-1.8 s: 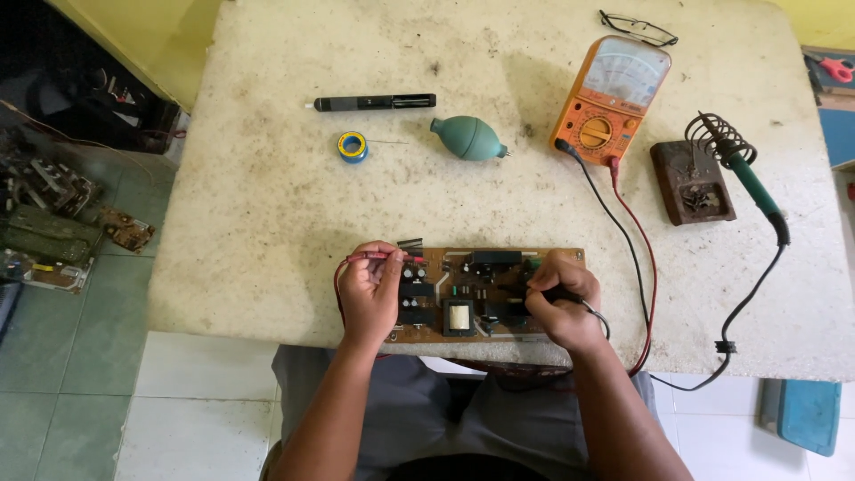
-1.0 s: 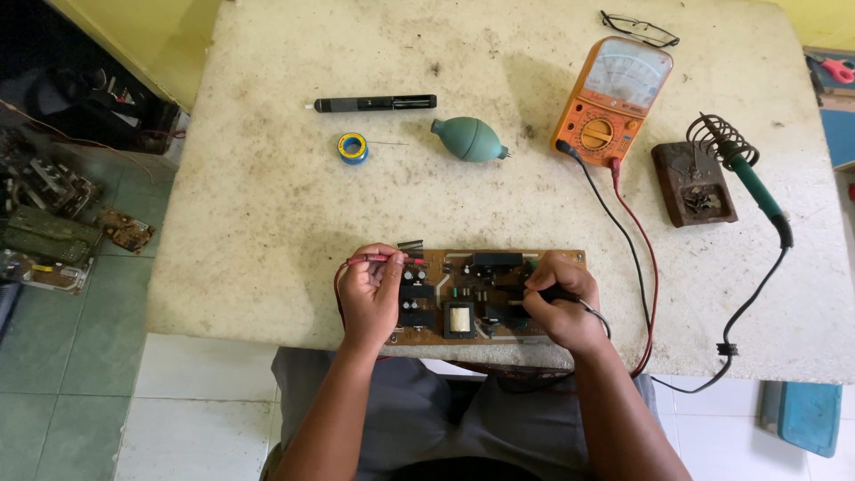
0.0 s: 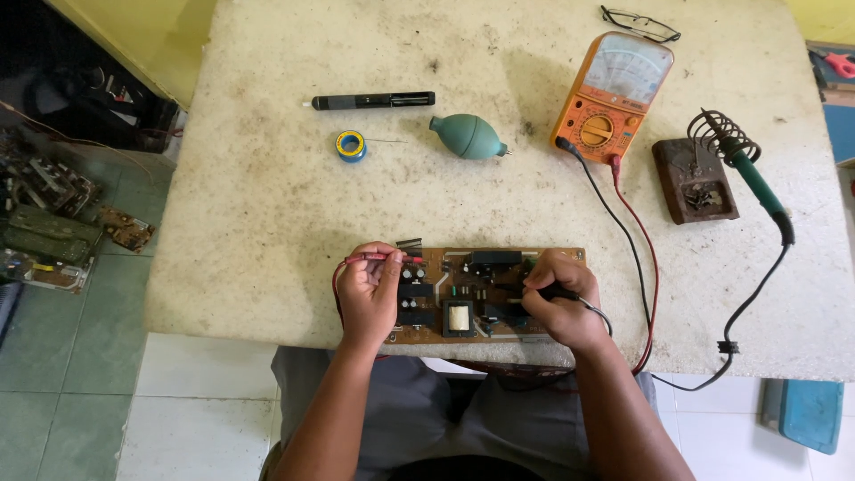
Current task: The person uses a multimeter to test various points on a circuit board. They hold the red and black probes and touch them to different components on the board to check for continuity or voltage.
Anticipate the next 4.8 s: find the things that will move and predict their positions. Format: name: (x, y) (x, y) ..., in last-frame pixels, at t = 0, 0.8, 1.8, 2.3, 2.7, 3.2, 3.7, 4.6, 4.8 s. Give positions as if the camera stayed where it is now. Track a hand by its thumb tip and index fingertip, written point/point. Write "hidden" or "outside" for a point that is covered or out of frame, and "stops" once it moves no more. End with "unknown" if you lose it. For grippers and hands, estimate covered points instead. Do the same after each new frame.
black multimeter probe: (544, 295) (587, 271) (564, 252) stops
right hand: (527, 289)/(533, 293) (577, 279)/(584, 272) (562, 255)/(562, 251) (563, 247)/(569, 248) (564, 248)/(573, 252) stops

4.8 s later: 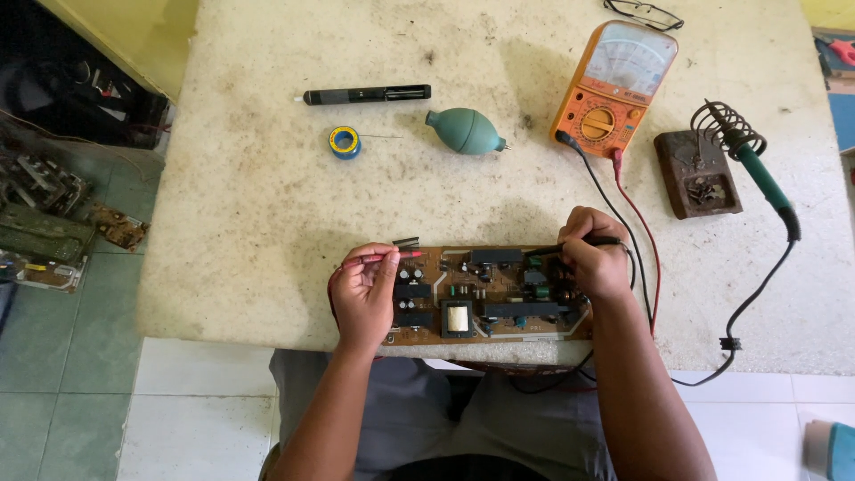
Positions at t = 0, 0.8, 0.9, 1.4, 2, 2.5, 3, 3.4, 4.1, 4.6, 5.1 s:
black multimeter probe: (568, 247) (566, 247) (566, 247) (567, 247) (611, 256) (637, 304) (628, 309) (626, 308) (628, 309) (594, 378) (571, 368)
right hand: (562, 246)/(577, 249) (562, 247)/(576, 250) (560, 246)/(575, 250) (563, 246)/(577, 250) (613, 264)/(615, 256) (628, 301)/(645, 312) (621, 306)/(632, 318) (620, 308)/(629, 318) (622, 309)/(632, 319) (590, 369)/(594, 386) (570, 364)/(574, 373)

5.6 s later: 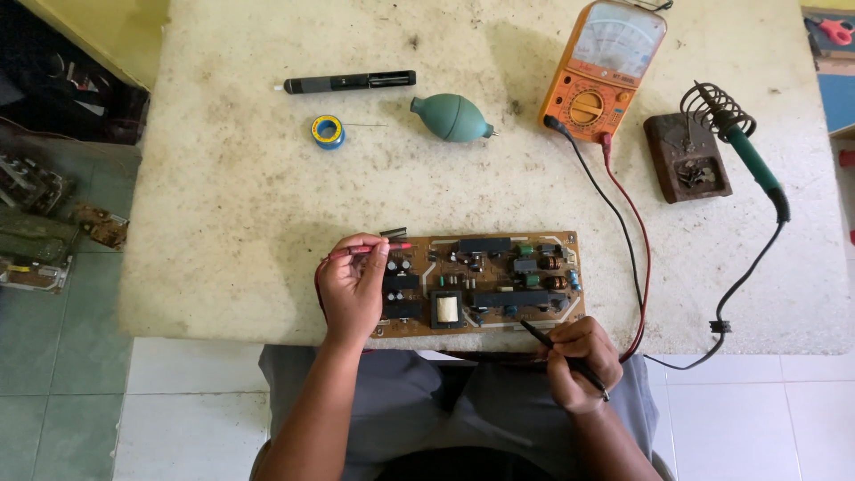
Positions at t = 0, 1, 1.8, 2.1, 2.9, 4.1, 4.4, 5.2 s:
red multimeter probe: (370, 249) (371, 248) (365, 255) (397, 308) (460, 360) (459, 360) (453, 371) (316, 294)
black multimeter probe: (561, 353) (562, 352) (562, 351) (562, 352) (562, 352) (562, 350) (563, 351) (467, 283)
left hand: (381, 246)/(384, 245) (380, 246)/(383, 245) (375, 252)/(377, 248) (403, 308)/(396, 307) (477, 365)/(471, 365) (471, 368)/(467, 362) (463, 382)/(455, 376) (326, 288)/(321, 286)
right hand: (559, 350)/(564, 358) (559, 351)/(560, 356) (561, 351)/(564, 358) (559, 350)/(565, 357) (560, 351)/(564, 356) (559, 347)/(565, 357) (559, 348)/(566, 356) (461, 289)/(466, 285)

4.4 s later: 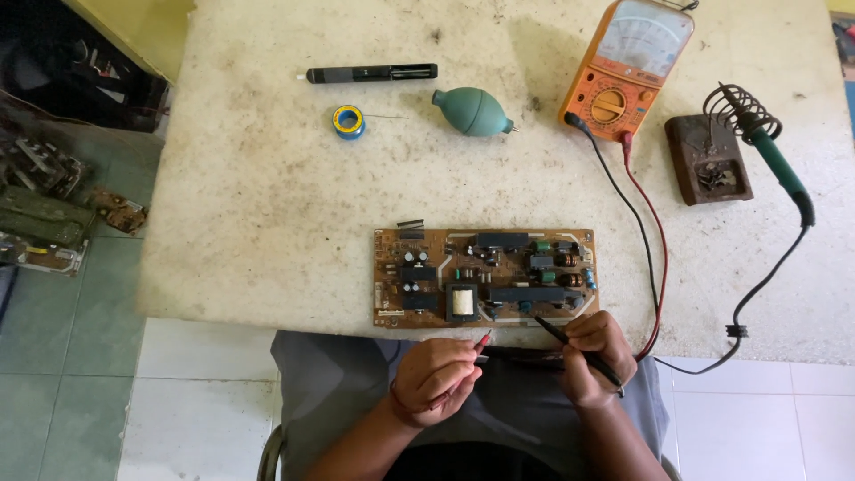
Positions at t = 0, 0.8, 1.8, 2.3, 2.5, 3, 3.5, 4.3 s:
red multimeter probe: (468, 363) (333, 282) (336, 259) stops
black multimeter probe: (577, 349) (486, 275) (421, 249) stops
left hand: (477, 374)/(470, 368) (343, 276)/(338, 274) (345, 254)/(341, 254) stops
right hand: (573, 346)/(580, 354) (480, 281)/(486, 277) (412, 250)/(416, 252) stops

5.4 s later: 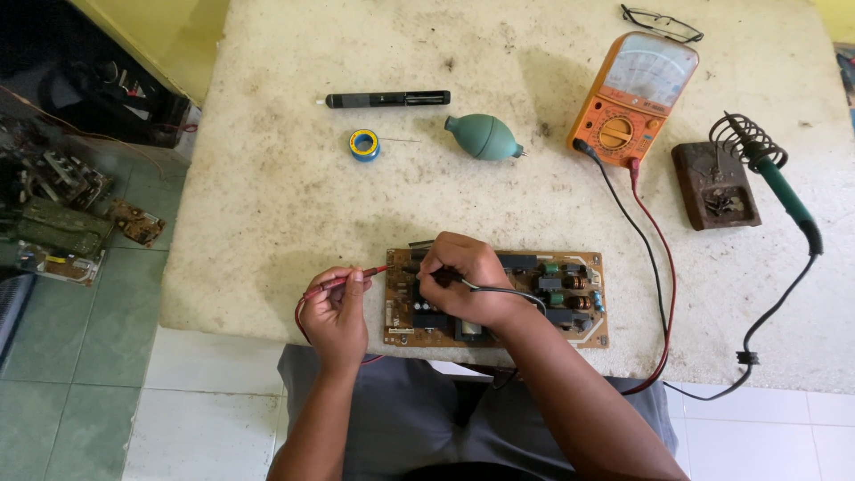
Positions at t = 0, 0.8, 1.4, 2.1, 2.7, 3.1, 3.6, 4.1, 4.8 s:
right hand: (422, 271)/(425, 277) (420, 272)/(427, 278) (423, 274)/(427, 278) (431, 266)/(441, 271) (431, 260)/(434, 264) stops

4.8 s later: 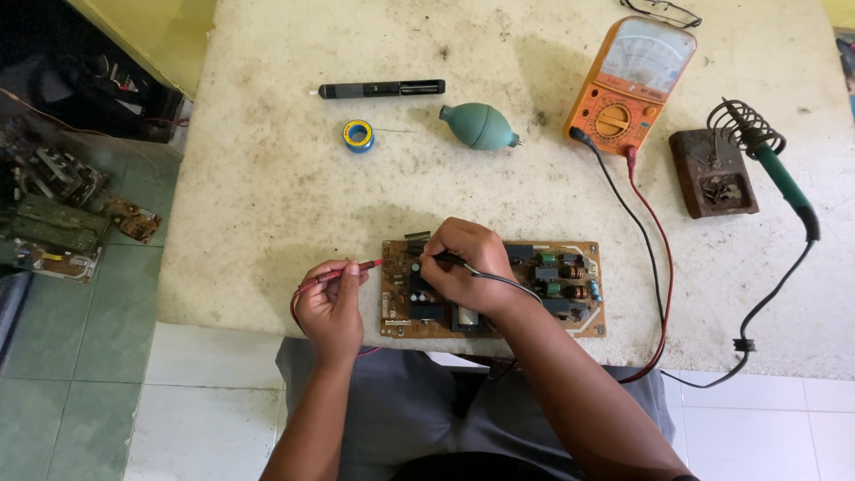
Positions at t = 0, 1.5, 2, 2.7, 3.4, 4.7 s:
red multimeter probe: (343, 271) (345, 272) (345, 272) (345, 271) (346, 272) (372, 260)
black multimeter probe: (437, 257) (460, 251) stops
left hand: (352, 267)/(347, 267) (354, 268)/(349, 267) (354, 268)/(349, 266) (354, 268)/(348, 266) (356, 268)/(351, 268) (381, 256)/(379, 257)
right hand: (425, 255)/(429, 259) (455, 251)/(455, 252) stops

